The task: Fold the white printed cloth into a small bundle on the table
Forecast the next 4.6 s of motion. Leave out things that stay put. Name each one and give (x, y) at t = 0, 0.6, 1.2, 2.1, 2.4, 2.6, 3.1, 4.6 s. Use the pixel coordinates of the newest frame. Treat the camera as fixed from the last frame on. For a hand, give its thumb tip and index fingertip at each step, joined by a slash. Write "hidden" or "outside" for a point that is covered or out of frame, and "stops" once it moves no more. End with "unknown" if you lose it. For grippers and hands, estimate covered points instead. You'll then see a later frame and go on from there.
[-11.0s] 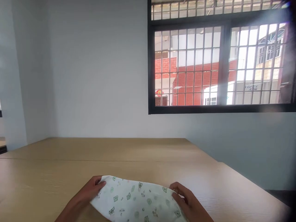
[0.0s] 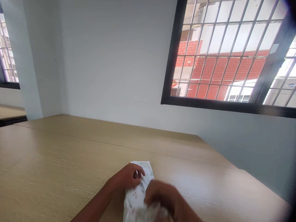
white printed cloth: (139, 194) (149, 194) (148, 196) (142, 179) (143, 177) (148, 171) (146, 168) (148, 179)
left hand: (138, 181)/(143, 178) (142, 166)/(142, 166) (139, 172)/(142, 163) (143, 180)/(149, 169) (142, 174)/(148, 172) (143, 181)/(147, 179) (128, 180)/(142, 170) (142, 174)/(147, 167)
right hand: (156, 220)/(146, 203) (149, 163)/(146, 162) (150, 172)/(147, 160) (138, 185)/(139, 165) (139, 185)/(144, 166) (141, 185)/(149, 165) (149, 188)/(147, 172) (159, 175)/(154, 171)

